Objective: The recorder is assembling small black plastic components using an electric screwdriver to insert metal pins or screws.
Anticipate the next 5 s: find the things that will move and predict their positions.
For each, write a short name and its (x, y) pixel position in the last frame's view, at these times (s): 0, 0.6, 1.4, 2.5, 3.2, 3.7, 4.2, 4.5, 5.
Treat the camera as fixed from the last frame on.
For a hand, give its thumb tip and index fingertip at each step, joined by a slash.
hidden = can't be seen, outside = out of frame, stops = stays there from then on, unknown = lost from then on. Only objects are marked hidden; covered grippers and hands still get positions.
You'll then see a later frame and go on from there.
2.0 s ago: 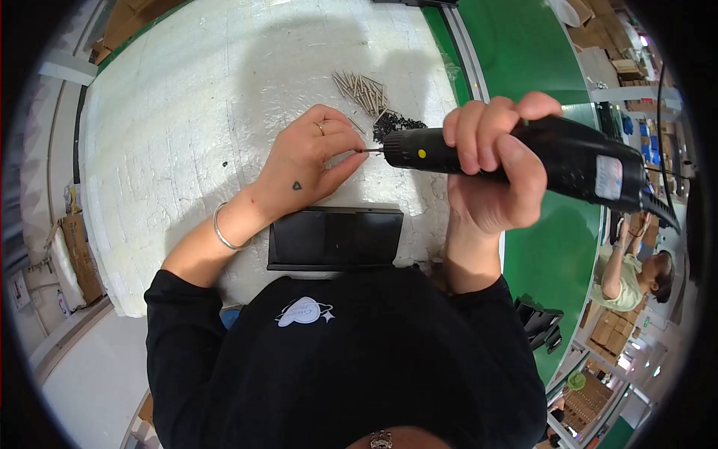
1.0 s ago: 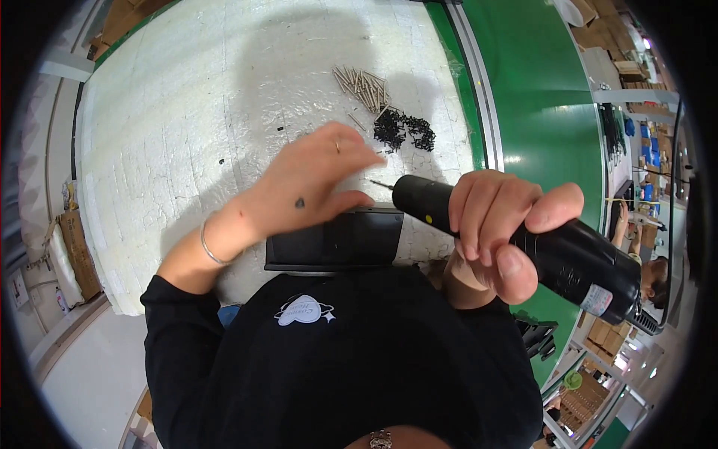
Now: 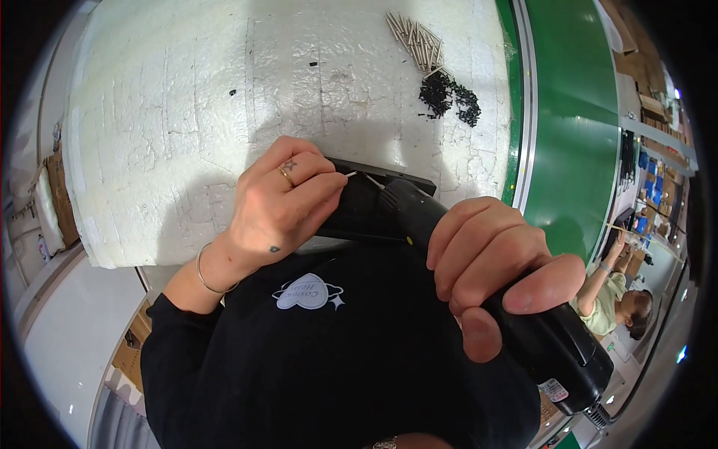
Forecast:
black electric screwdriver: (499, 286) (489, 275) (462, 283) (579, 236) (578, 238) (586, 246) (580, 245) (569, 260) (512, 279)
silver metal pin: (349, 175) (350, 175) (355, 181) (352, 190) stops
silver metal pin: hidden hidden hidden hidden hidden hidden hidden (365, 79) (369, 176)
left hand: (330, 190)/(339, 177) (337, 187)/(340, 180) (347, 199)/(346, 195) (400, 148)/(412, 128) (403, 101)/(416, 87) (386, 22)/(380, 21) (376, 33)/(372, 29) (356, 91)/(372, 81) (344, 188)/(356, 177)
right hand: (447, 321)/(519, 300) (445, 295)/(512, 272) (373, 285)/(443, 261) (598, 263)/(644, 222) (579, 273)/(622, 241) (584, 265)/(617, 235) (579, 263)/(617, 228) (568, 294)/(610, 263) (482, 315)/(546, 290)

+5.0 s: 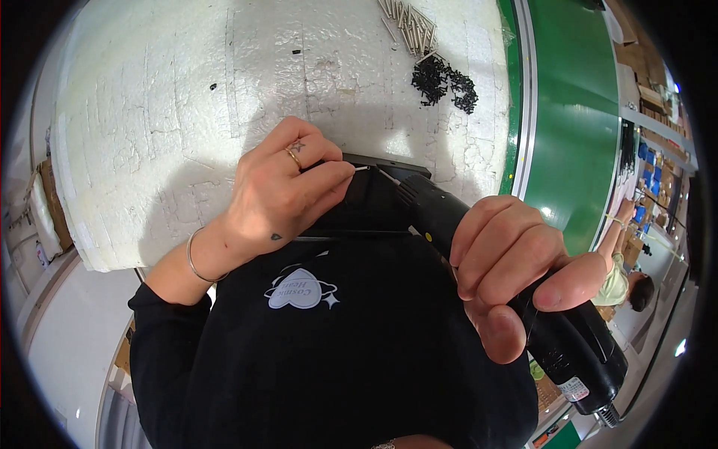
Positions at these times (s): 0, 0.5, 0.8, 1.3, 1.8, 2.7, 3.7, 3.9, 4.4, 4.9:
black electric screwdriver: (514, 286) (504, 278) (484, 284) (512, 268) (567, 144) (599, 234) (589, 245) (593, 239) (600, 238) (553, 248)
black plastic panel: (359, 196) (359, 196) (359, 196) (359, 196) (359, 196) (359, 196) (346, 176) (338, 167) stops
silver metal pin: (360, 168) (363, 169) (362, 173) (363, 174) (367, 184) (367, 184) hidden hidden hidden hidden
left hand: (334, 181)/(346, 169) (341, 178)/(349, 170) (346, 186)/(348, 179) (352, 196)/(353, 190) (353, 192)/(351, 179) (435, 127)/(442, 111) (316, 175)/(339, 143) (329, 127)/(347, 111) (375, 38)/(377, 34) (312, 148)/(317, 134)
right hand: (480, 324)/(550, 300) (455, 311)/(530, 283) (411, 302)/(485, 285) (453, 301)/(526, 273) (542, 115)/(581, 91) (614, 279)/(650, 250) (611, 279)/(640, 258) (612, 269)/(640, 246) (612, 262)/(639, 238) (553, 293)/(611, 252)

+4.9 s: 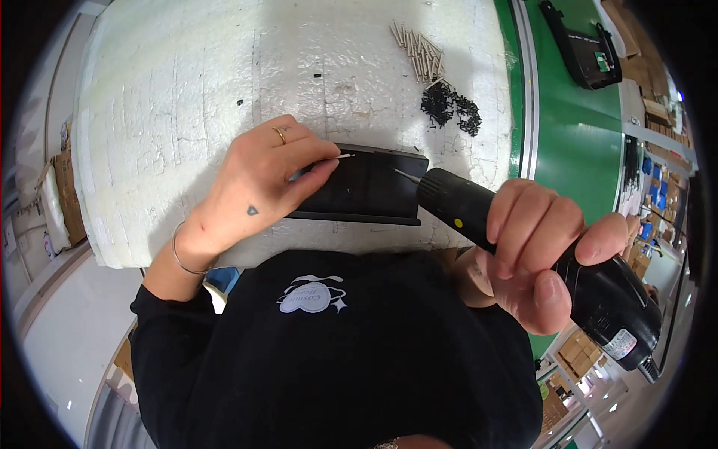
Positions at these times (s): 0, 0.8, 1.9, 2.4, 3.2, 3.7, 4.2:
black electric screwdriver: (538, 249) (521, 226) (496, 222) (476, 207) (433, 225) (416, 228) (581, 167)
silver metal pin: (344, 156) (326, 165) (334, 159) (333, 161) (337, 164) (338, 165) (336, 173)
left hand: (328, 166)/(333, 154) (318, 168)/(338, 150) (322, 176)/(324, 167) (323, 180)/(324, 171) (326, 195)/(335, 182) (333, 196)/(337, 190) (347, 205)/(335, 199)
right hand: (540, 290)/(592, 249) (526, 274)/(580, 224) (481, 269)/(546, 201) (457, 244)/(517, 175) (394, 250)/(452, 203) (338, 231)/(385, 182) (583, 151)/(604, 106)

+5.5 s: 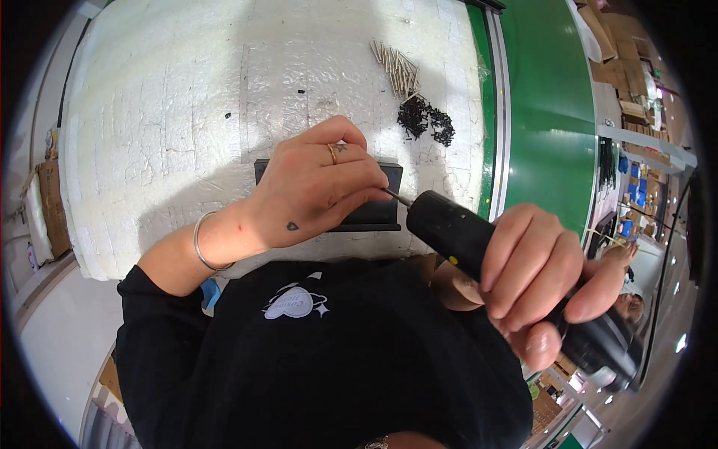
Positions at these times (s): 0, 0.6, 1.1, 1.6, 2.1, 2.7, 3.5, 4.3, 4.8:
black electric screwdriver: (530, 275) (545, 262) (543, 261) (504, 243) (498, 230) (481, 216) (439, 226) (499, 217) (533, 124)
black plastic panel: (331, 196) (331, 196) (331, 196) (331, 196) (331, 196) (331, 196) (331, 196) (331, 196) (213, 67)
silver metal pin: (317, 183) (317, 183) (317, 183) (317, 183) hidden hidden hidden hidden (196, 98)
silver metal pin: hidden hidden hidden hidden (337, 170) (337, 171) (338, 173) (342, 177) (203, 81)
left hand: (374, 195)/(379, 182) (365, 45)/(365, 43) (365, 77)/(366, 71) (295, 175)/(315, 157) (318, 176)/(322, 169) (317, 180)/(321, 173) (318, 186)/(323, 179) (332, 206)/(333, 187) (180, 97)/(234, 52)
right hand: (524, 342)/(579, 309) (540, 283)/(582, 251) (542, 284)/(576, 247) (500, 275)/(539, 227) (498, 269)/(537, 214) (468, 247)/(509, 189) (380, 252)/(427, 217) (503, 252)/(544, 197) (561, 114)/(560, 103)

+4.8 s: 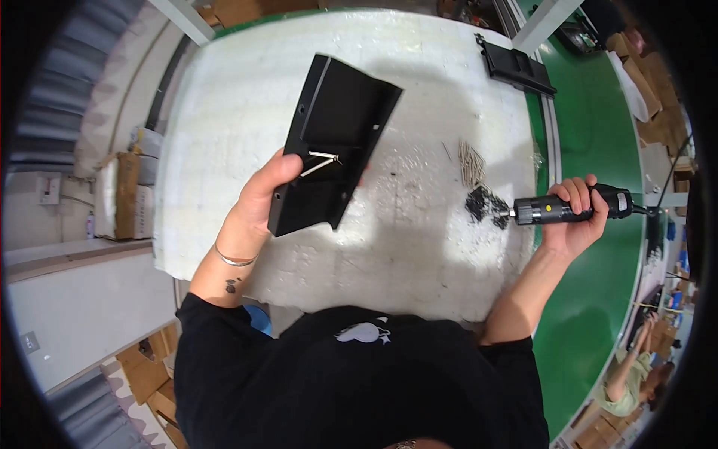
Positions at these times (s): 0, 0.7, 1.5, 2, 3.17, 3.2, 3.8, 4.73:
black electric screwdriver: (572, 207) (555, 195) (585, 227) (564, 244) (579, 276) (579, 276) (567, 289) (485, 319)
black plastic panel: (331, 146) (264, 123) stops
black plastic panel: (516, 65) (529, 71) (407, 268) (398, 280) stops
silver metal pin: (323, 155) (288, 132) (263, 116) stops
left hand: (308, 164)/(344, 134) (507, 79)/(502, 36) (382, 285)/(419, 240) (420, 257)/(433, 235) (471, 233)/(470, 220) (470, 232)/(469, 219) (463, 207)/(472, 193) (380, 266)/(383, 259)
right hand: (595, 194)/(595, 183) (558, 182)/(555, 171) (603, 218)/(607, 202) (557, 224)/(570, 208) (593, 279)/(613, 247) (591, 280)/(612, 248) (559, 289)/(589, 268) (458, 350)/(500, 325)

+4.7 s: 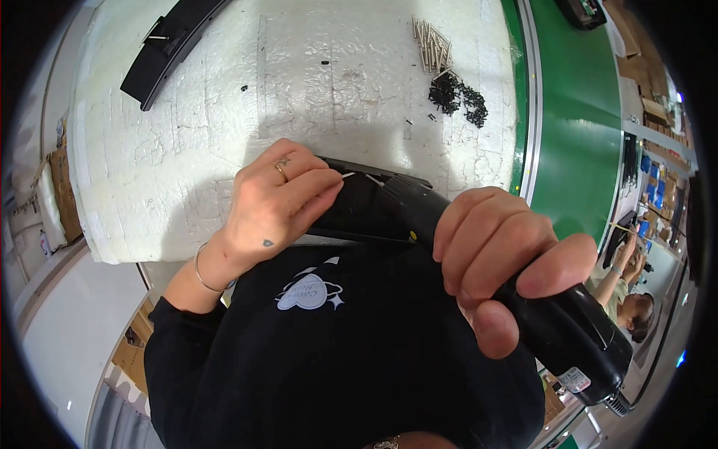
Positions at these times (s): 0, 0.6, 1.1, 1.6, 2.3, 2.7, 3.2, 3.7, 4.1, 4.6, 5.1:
black electric screwdriver: (510, 275) (497, 265) (467, 272) (451, 255) (436, 266) (553, 178) (562, 178) (574, 250) (578, 242) (591, 238) (585, 243)
left hand: (329, 187)/(332, 177) (329, 193)/(337, 183) (332, 194)/(338, 184) (336, 199)/(342, 187) (346, 199)/(343, 197) (355, 223)/(338, 213) (358, 183)/(357, 165) (396, 157)/(403, 144) (414, 130)/(426, 113) (407, 24)/(404, 19) (400, 38)/(398, 33)
right hand: (470, 324)/(537, 288) (458, 309)/(526, 267) (417, 311)/(482, 276) (400, 296)/(470, 260) (378, 284)/(445, 251) (552, 186)/(603, 137) (552, 171)/(594, 127) (581, 300)/(630, 266) (576, 281)/(621, 246) (588, 255)/(619, 221) (580, 258)/(615, 220)

